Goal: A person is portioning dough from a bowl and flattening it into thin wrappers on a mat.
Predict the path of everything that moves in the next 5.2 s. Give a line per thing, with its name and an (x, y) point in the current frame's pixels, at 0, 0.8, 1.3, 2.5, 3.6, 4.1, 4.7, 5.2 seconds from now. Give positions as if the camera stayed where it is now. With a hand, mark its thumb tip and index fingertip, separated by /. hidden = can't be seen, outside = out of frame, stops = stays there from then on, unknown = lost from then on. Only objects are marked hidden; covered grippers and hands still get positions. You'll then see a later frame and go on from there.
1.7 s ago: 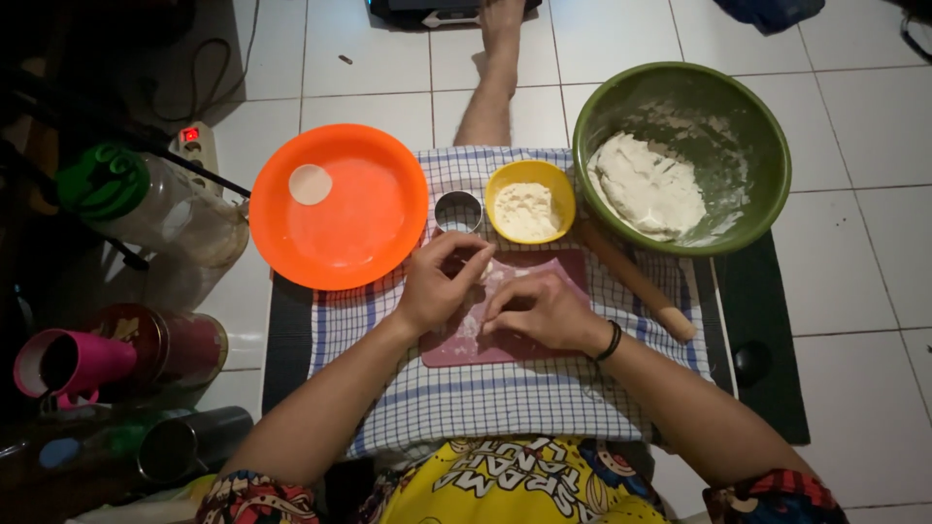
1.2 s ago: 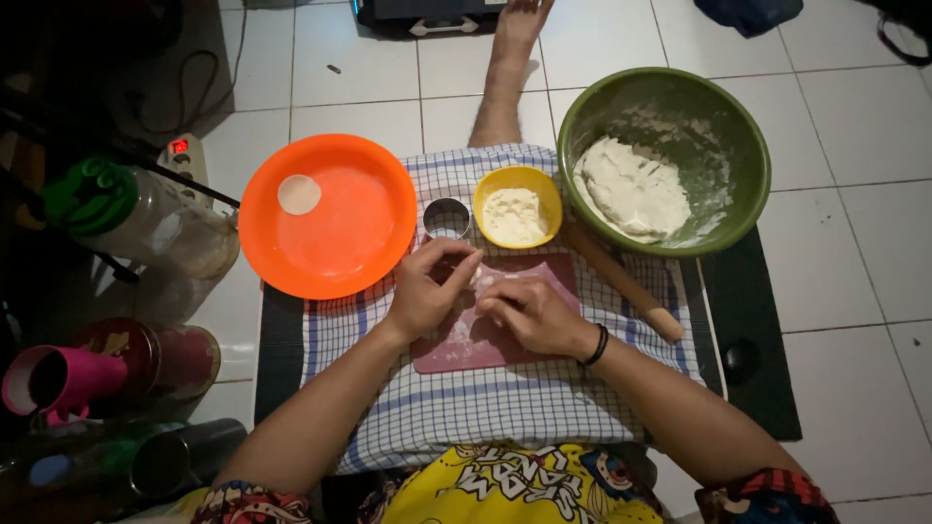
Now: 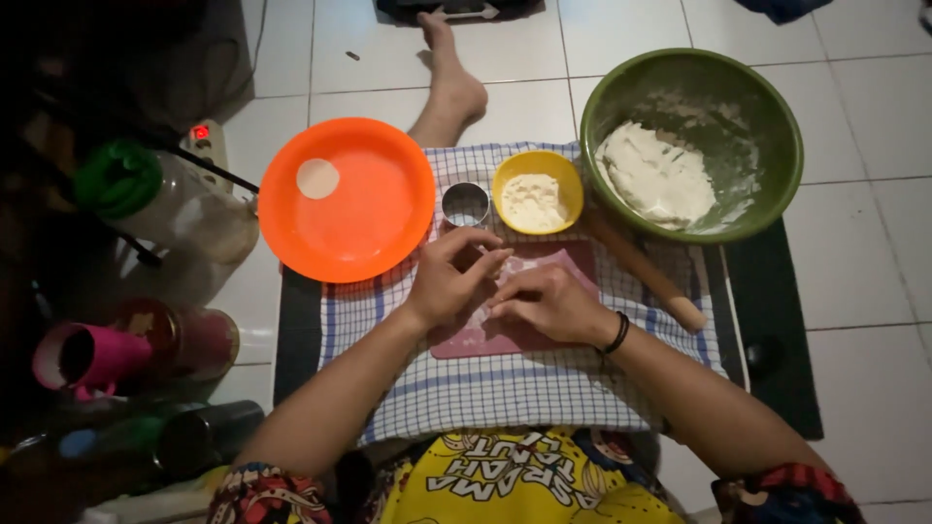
right hand: (497, 313)/(494, 308) (498, 293)/(515, 312) (497, 312)/(495, 315) (498, 298)/(517, 317) (503, 294)/(519, 312) (496, 322)/(510, 316) (501, 307)/(499, 304) (509, 289)/(495, 295)

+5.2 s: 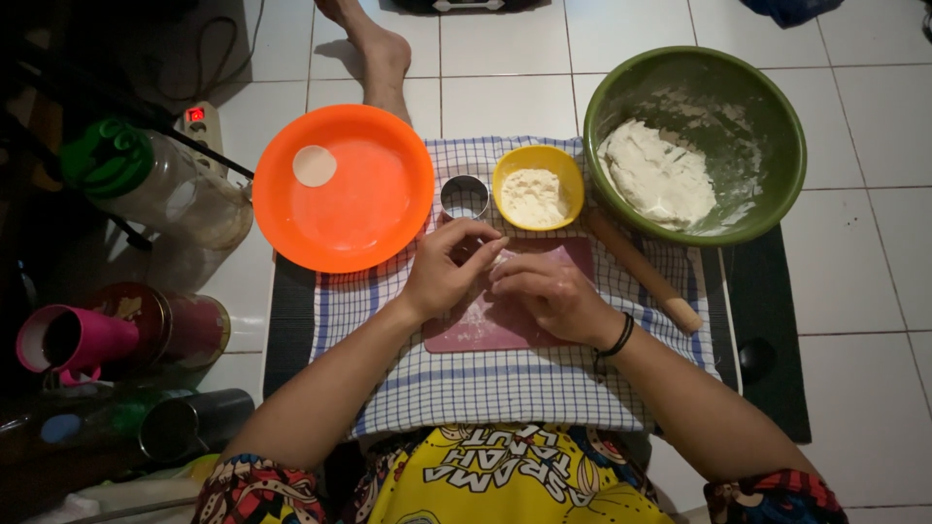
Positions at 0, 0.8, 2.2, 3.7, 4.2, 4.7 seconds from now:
right hand: (509, 283)/(495, 288) (508, 284)/(499, 282) (500, 300)/(500, 300) (499, 299)/(509, 303) (502, 302)/(499, 310) (569, 251)/(556, 230)

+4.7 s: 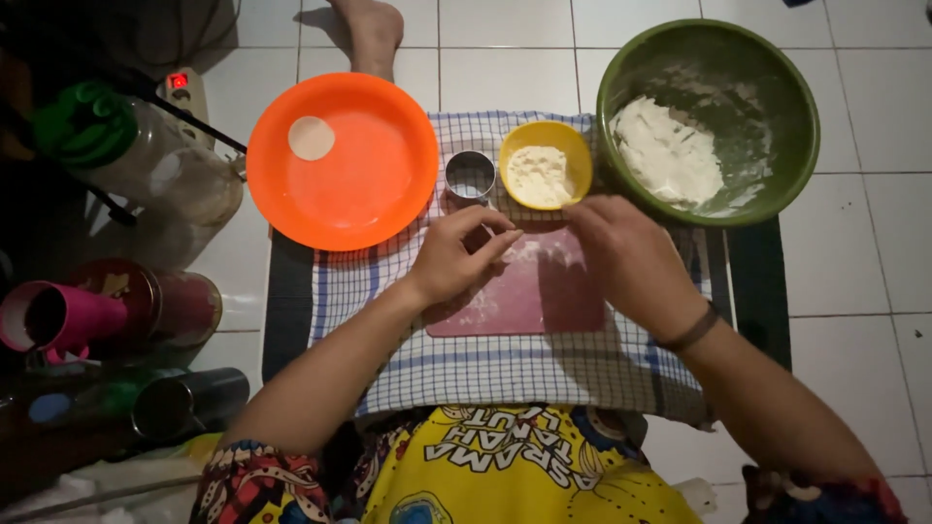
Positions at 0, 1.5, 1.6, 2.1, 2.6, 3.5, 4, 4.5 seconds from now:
small white dough piece: hidden (509, 246) (508, 239) (505, 235) (506, 239) (511, 243) (533, 257) (555, 270)
left hand: (518, 240)/(516, 232) (520, 268)/(524, 231) (518, 259)/(521, 225) (517, 253)/(518, 218) (517, 254)/(517, 221) (521, 267)/(521, 223) (533, 280)/(536, 254) (512, 249)/(513, 220)
right hand: (578, 239)/(566, 217) (550, 205)/(547, 198) (553, 215)/(542, 211) (535, 282)/(522, 272) (542, 278)/(525, 267) (543, 194)/(538, 195) (514, 270)/(515, 241) (541, 273)/(539, 262)

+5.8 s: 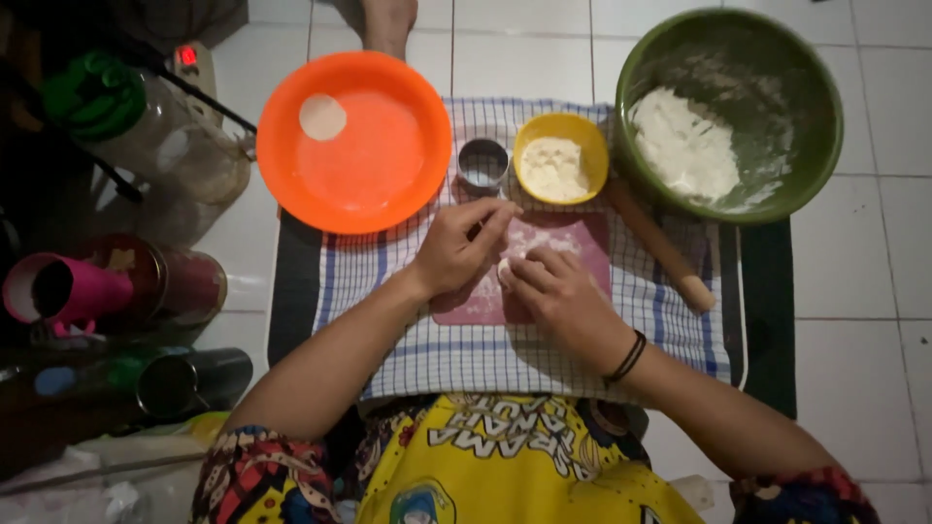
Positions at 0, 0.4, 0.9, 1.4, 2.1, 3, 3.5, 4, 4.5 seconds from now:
small white dough piece: (507, 272) (533, 256) (511, 281) (560, 280) (551, 268) (534, 256) (526, 251) (525, 244) (535, 252)
right hand: (517, 290)/(502, 280) (546, 268)/(528, 269) (529, 299)/(506, 285) (576, 302)/(558, 292) (556, 289)/(547, 273) (570, 223)/(539, 236) (523, 256)/(517, 255) (527, 250)/(512, 243) (510, 268)/(513, 260)

